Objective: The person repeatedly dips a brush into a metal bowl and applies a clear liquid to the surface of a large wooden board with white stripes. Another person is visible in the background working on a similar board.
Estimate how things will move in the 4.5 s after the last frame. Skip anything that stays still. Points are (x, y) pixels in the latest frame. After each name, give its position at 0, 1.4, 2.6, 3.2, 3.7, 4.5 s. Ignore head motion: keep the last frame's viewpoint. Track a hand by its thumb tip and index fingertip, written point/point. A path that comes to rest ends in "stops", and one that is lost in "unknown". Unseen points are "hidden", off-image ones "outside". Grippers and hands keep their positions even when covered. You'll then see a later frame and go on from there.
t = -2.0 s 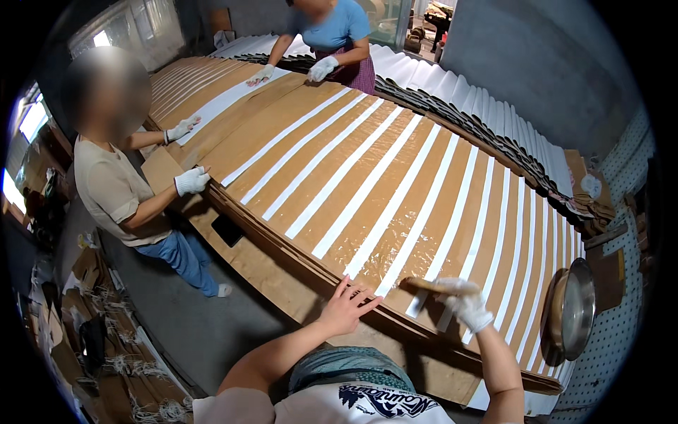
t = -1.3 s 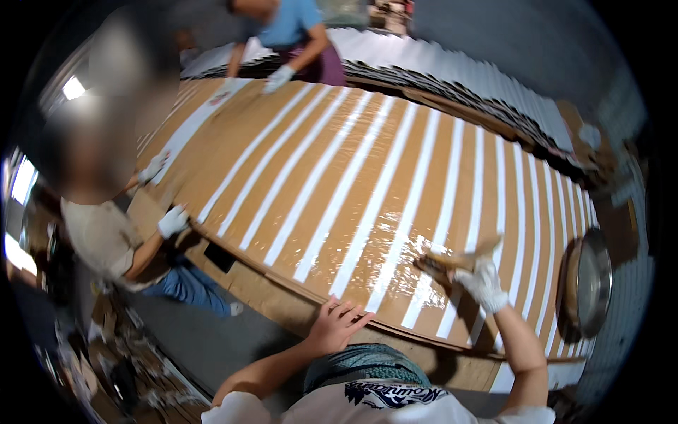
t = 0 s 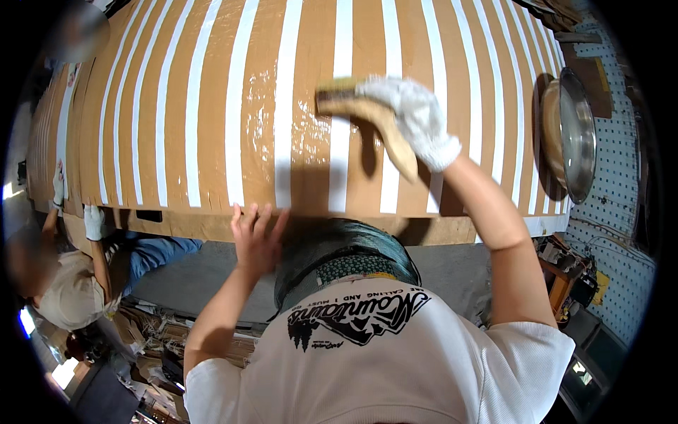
wooden-handled wide brush: (360, 108) (368, 165) outside outside outside outside
left hand: (276, 237)/(289, 213) (275, 244)/(286, 217) (266, 245)/(274, 231) (270, 247)/(282, 228) (276, 239)/(285, 221) (272, 242)/(285, 227)
right hand: (380, 109)/(363, 89) (371, 183)/(362, 166) outside outside outside outside

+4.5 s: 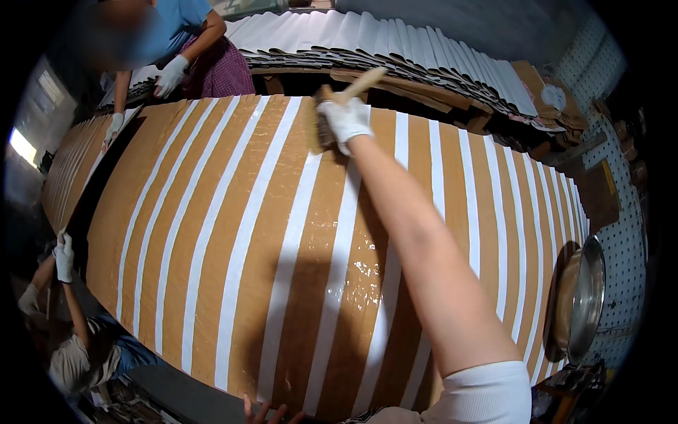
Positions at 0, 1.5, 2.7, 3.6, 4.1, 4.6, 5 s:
wooden-handled wide brush: (328, 111) (467, 157) (249, 117) (506, 193) (406, 172) (431, 208) (511, 250)
left hand: (286, 419)/(301, 413) (241, 402)/(237, 395) (224, 398)/(213, 380) (209, 404)/(197, 374) (213, 402)/(200, 376) (210, 399)/(195, 368) (213, 394)/(194, 368)
right hand: (321, 110)/(329, 110) (494, 138)/(488, 139) (244, 107)/(260, 110) (513, 179)/(515, 189) (429, 158)/(425, 170) (446, 206)/(438, 208) (517, 239)/(514, 243)

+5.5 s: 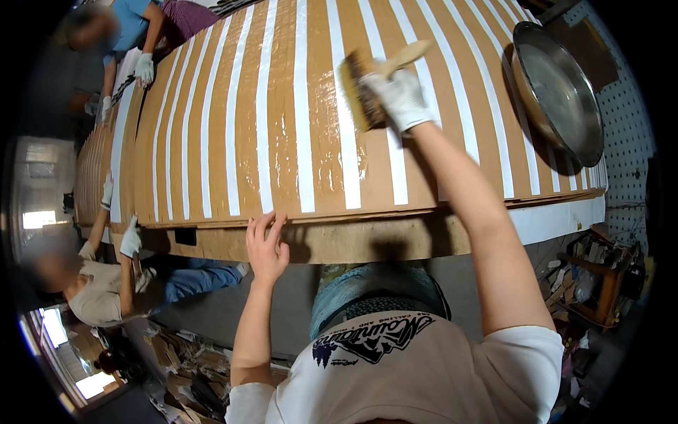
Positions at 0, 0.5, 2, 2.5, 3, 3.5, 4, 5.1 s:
wooden-handled wide brush: (368, 85) (341, 167) (318, 207) (248, 190) (377, 22) (238, 54) outside (278, 173)
left hand: (282, 240)/(286, 213) (283, 240)/(288, 213) (253, 235)/(246, 214) (235, 231)/(229, 215) (240, 234)/(233, 220) (230, 238)/(228, 227) (228, 230)/(226, 220) (234, 232)/(225, 212)
right hand: (370, 76)/(383, 70) (360, 171)/(341, 160) (329, 202)/(319, 183) (249, 198)/(254, 189) (362, 18)/(384, 21) (233, 56)/(245, 49) outside (300, 169)/(268, 161)

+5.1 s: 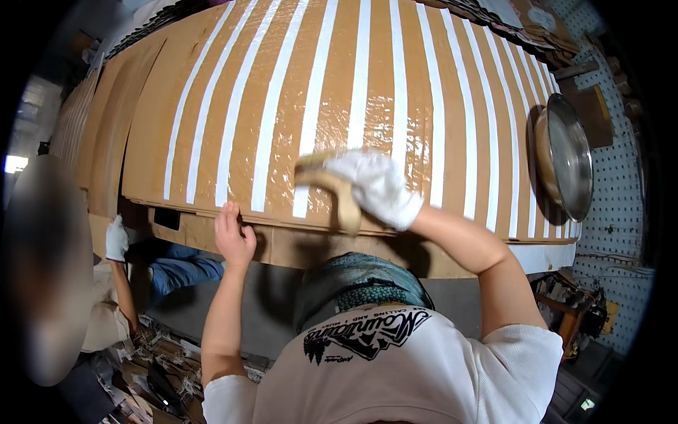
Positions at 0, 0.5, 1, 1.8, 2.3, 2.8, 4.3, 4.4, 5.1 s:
wooden-handled wide brush: (331, 178) (393, 202) (430, 225) (432, 37) (446, 222) (447, 221) (458, 36) (467, 31) (475, 23)
left hand: (241, 227)/(235, 203) (246, 224)/(237, 200) (375, 251)/(393, 228) (373, 255)/(391, 240) (380, 253)/(401, 232) (378, 253)/(402, 229) (336, 252)/(343, 242) (335, 254)/(341, 245) (318, 269)/(323, 259)
right hand: (353, 179)/(323, 163) (407, 204)/(397, 191) (448, 227)/(440, 211) (442, 47)/(445, 42) (461, 212)/(454, 205) (466, 220)/(464, 216) (454, 37)/(453, 36) (454, 31)/(454, 31) (465, 18)/(472, 23)

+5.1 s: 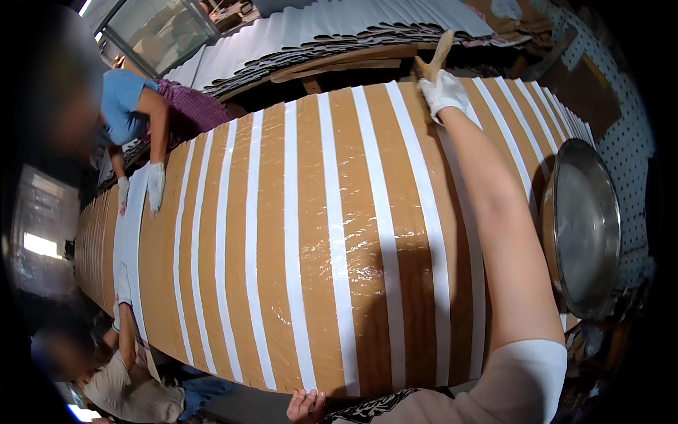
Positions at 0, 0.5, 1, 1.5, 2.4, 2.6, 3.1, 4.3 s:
wooden-handled wide brush: (429, 79) (368, 86) (355, 90) (337, 83) (440, 351) (437, 344) (472, 341) outside
left hand: (317, 401)/(318, 393) (322, 402)/(320, 397) (325, 401)/(323, 391) (327, 400)/(330, 393) (332, 394)/(331, 381) (331, 395)/(329, 383) (332, 401)/(331, 389) outside
right hand: (414, 81)/(425, 80) (380, 92)/(386, 80) (363, 98)/(375, 82) (350, 89)/(354, 78) (451, 348)/(442, 341) (444, 351)/(439, 338) (472, 358)/(476, 342) outside/(513, 423)

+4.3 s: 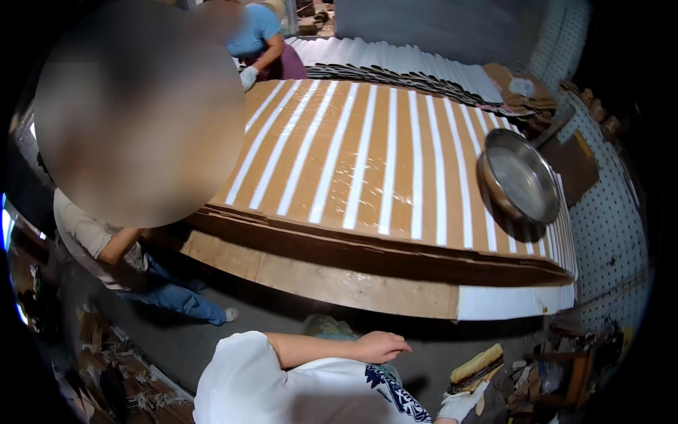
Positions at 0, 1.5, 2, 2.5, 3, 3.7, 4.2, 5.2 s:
wooden-handled wide brush: (478, 371) (576, 245) (525, 178) (528, 170) (536, 182) (510, 166) (424, 193) (418, 94)
left hand: (398, 352)/(409, 349) (507, 290)/(510, 286) (509, 301)/(508, 294) (490, 310)/(486, 303) (448, 288)/(447, 279) (417, 275)/(428, 254) (401, 266)/(413, 252) (405, 280)/(414, 263)
right hand: (488, 380)/(481, 371) (587, 245)/(579, 242) (527, 173)/(528, 178) (535, 163)/(530, 162) (545, 173)/(539, 173) (522, 167)/(518, 165) (431, 195)/(430, 182) (418, 100)/(424, 94)

